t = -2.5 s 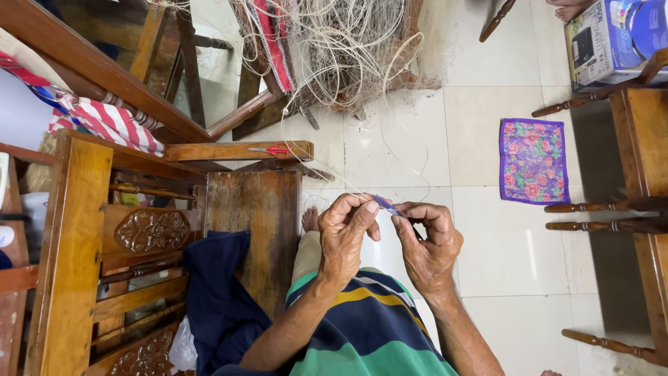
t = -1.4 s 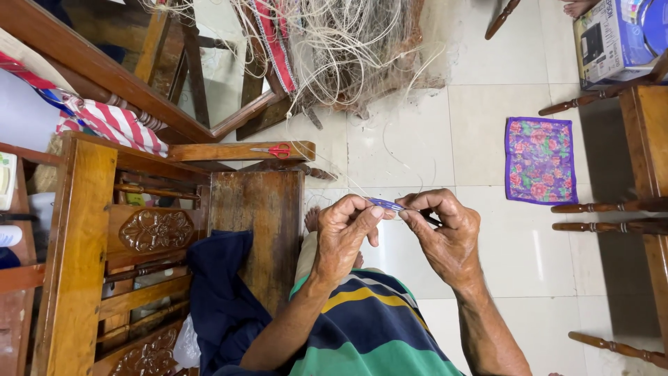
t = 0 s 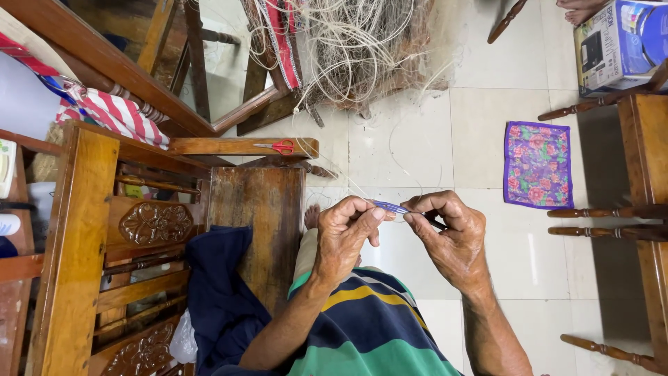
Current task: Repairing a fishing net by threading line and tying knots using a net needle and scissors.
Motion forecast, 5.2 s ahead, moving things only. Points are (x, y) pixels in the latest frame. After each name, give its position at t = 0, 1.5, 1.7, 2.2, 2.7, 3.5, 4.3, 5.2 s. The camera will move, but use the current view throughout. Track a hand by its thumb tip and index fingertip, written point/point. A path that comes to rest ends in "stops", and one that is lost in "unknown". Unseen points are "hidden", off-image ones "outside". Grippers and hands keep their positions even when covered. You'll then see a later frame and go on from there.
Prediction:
purple net needle: (390, 208) (393, 207) (392, 205) (384, 206) (372, 197) (386, 212) (320, 192) (295, 200)
white fishing line: (355, 186) (354, 186) (353, 186) (352, 189) (353, 182) (411, 172) (381, 188) (387, 193)
left hand: (380, 209)/(380, 219) (383, 213)/(382, 220) (382, 212)/(383, 219) (371, 208)/(359, 207) (369, 202)/(362, 197) (372, 199)/(365, 197) (268, 200)/(266, 203) (336, 237)/(328, 240)
right hand: (406, 212)/(414, 212) (407, 210)/(416, 210) (405, 208)/(414, 208) (394, 213)/(399, 203) (386, 206)/(398, 177) (428, 181)/(390, 166) (423, 161)/(408, 172) (424, 165)/(408, 170)

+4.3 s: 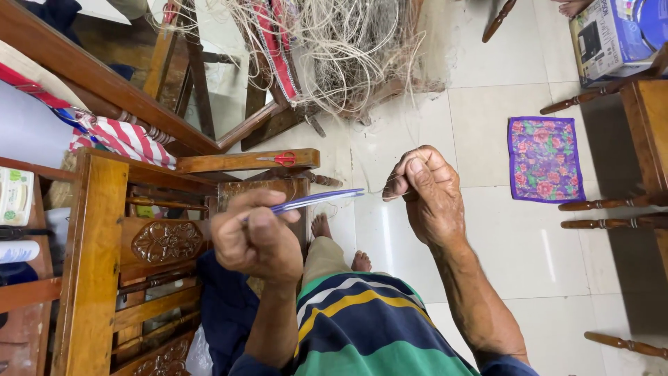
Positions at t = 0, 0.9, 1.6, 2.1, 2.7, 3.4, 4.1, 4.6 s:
purple net needle: (313, 198) (290, 208) (313, 235) (326, 250) (322, 212) (317, 193) (293, 192) (328, 224)
white fishing line: (376, 191) (382, 196) (388, 196) (401, 186) (395, 180) (405, 174) (412, 164) (407, 162)
left hand: (263, 209)/(263, 213) (332, 241)/(325, 244) (314, 244)/(315, 231) (330, 255)/(341, 241) (331, 217)/(335, 204) (309, 193)/(326, 183) (291, 211)/(295, 189) (344, 225)/(343, 213)
right hand: (414, 162)/(401, 174) (416, 166)/(400, 172) (417, 157)/(406, 169) (424, 154)/(414, 166) (428, 148)/(416, 155) (440, 144)/(427, 153) (446, 120)/(435, 131) (450, 136)/(428, 136)

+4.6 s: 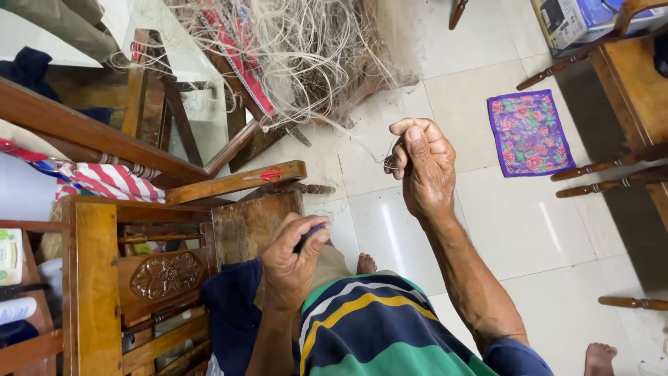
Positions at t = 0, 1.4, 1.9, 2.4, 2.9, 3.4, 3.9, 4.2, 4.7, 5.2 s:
purple net needle: (311, 233) (342, 181) (345, 185) (340, 187) (341, 183) (342, 180) (361, 194) (374, 204) (398, 224) (393, 228)
white fishing line: (378, 160) (393, 180) (391, 178) (338, 171) (336, 171) (323, 172) (324, 175) (324, 174) (335, 177) (351, 174)
left hand: (327, 232)/(324, 220) (376, 168)/(381, 166) (370, 170)/(381, 177) (363, 170)/(375, 171) (363, 166)/(380, 165) (361, 166)/(376, 165) (357, 170)/(369, 168) (354, 169)/(366, 165) (373, 172)/(383, 171) (391, 173)/(396, 171)
right hand: (414, 129)/(395, 131) (429, 139)/(408, 144) (425, 144)/(409, 138) (440, 186)/(455, 161) (374, 219)/(376, 204) (366, 202)/(364, 185) (362, 197)/(364, 193) (386, 208)/(386, 204) (398, 229)/(395, 224) (395, 228)/(391, 227)

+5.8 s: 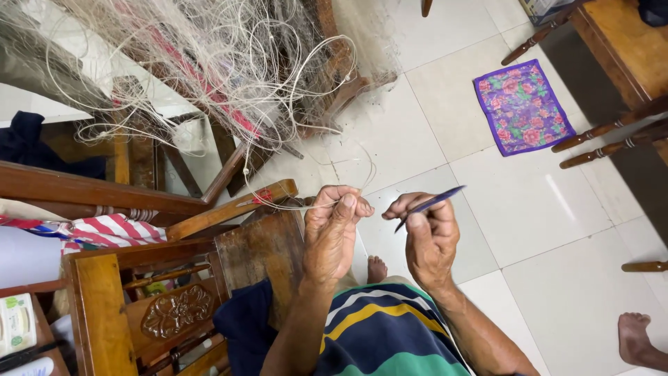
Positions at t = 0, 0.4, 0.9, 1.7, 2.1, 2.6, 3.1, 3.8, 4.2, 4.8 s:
purple net needle: (430, 204) (432, 173) (443, 188) (428, 170) (434, 176) (437, 188) (434, 192) (423, 205) (424, 209) (420, 214)
white fishing line: (318, 207) (317, 207) (314, 209) (336, 204) (339, 201) (336, 211) (336, 212) (332, 211) (334, 217) (335, 222)
left hand: (350, 198)/(356, 191) (348, 198)/(353, 191) (342, 196)/(348, 190) (366, 196)/(372, 196) (368, 197)/(372, 190) (372, 199)/(375, 205) (368, 200)/(371, 209) (366, 203)/(368, 216) (369, 209)/(372, 213) (369, 214)/(369, 214)
right hand: (416, 215)/(409, 210) (424, 190)/(421, 174) (439, 191)/(429, 188) (398, 181)/(395, 177) (401, 183)/(403, 188) (399, 187)/(404, 200) (403, 199)/(402, 195) (387, 208)/(387, 202) (390, 208)/(390, 213) (383, 212)/(387, 220)

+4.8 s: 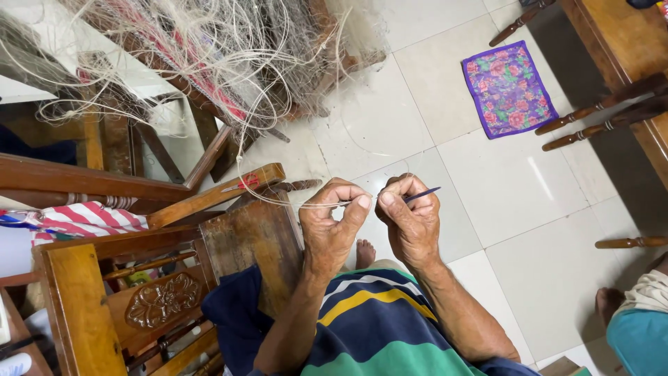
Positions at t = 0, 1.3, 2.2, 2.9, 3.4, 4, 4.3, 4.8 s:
purple net needle: (420, 195) (418, 201) (370, 198) (365, 201) (350, 201) (344, 209) stops
white fishing line: (332, 205) (310, 206) (301, 210) (301, 214) (293, 220) stops
left hand: (368, 196)/(368, 197) (344, 199)/(346, 199) (333, 203)/(336, 205) (331, 208)/(335, 211) (322, 211)/(329, 217) (318, 216)/(326, 221) (317, 214)/(329, 221) (326, 216)/(332, 219)
right hand: (381, 194)/(384, 203) (410, 206)/(400, 198) (386, 189)/(381, 195) (380, 192)/(375, 200) (379, 181)/(367, 193) (358, 193)/(357, 201) (359, 200)/(358, 205) (363, 198)/(357, 204)

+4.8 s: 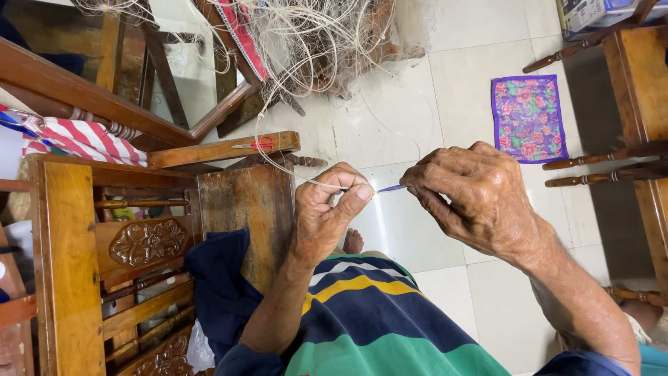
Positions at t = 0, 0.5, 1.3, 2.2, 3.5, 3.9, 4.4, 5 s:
purple net needle: (396, 188) (398, 188) (400, 188) (403, 185) (427, 190) (431, 182) (440, 179) (450, 185)
white fishing line: (332, 186) (335, 186) (338, 185) (332, 187) (338, 189) (356, 191) stops
left hand: (368, 189)/(370, 194) (368, 189)/(370, 194) (372, 189)/(374, 194) (366, 190)/(369, 195) (369, 195)/(370, 204) (334, 179)/(368, 186) (330, 172)/(367, 179) (380, 200)/(373, 182)
right hand: (415, 179)/(406, 184) (418, 180)/(410, 183) (419, 179)/(412, 184) (413, 182)/(407, 182) (385, 198)/(392, 195) (394, 192)/(399, 193) (404, 188)/(408, 189) (406, 186)/(410, 188)

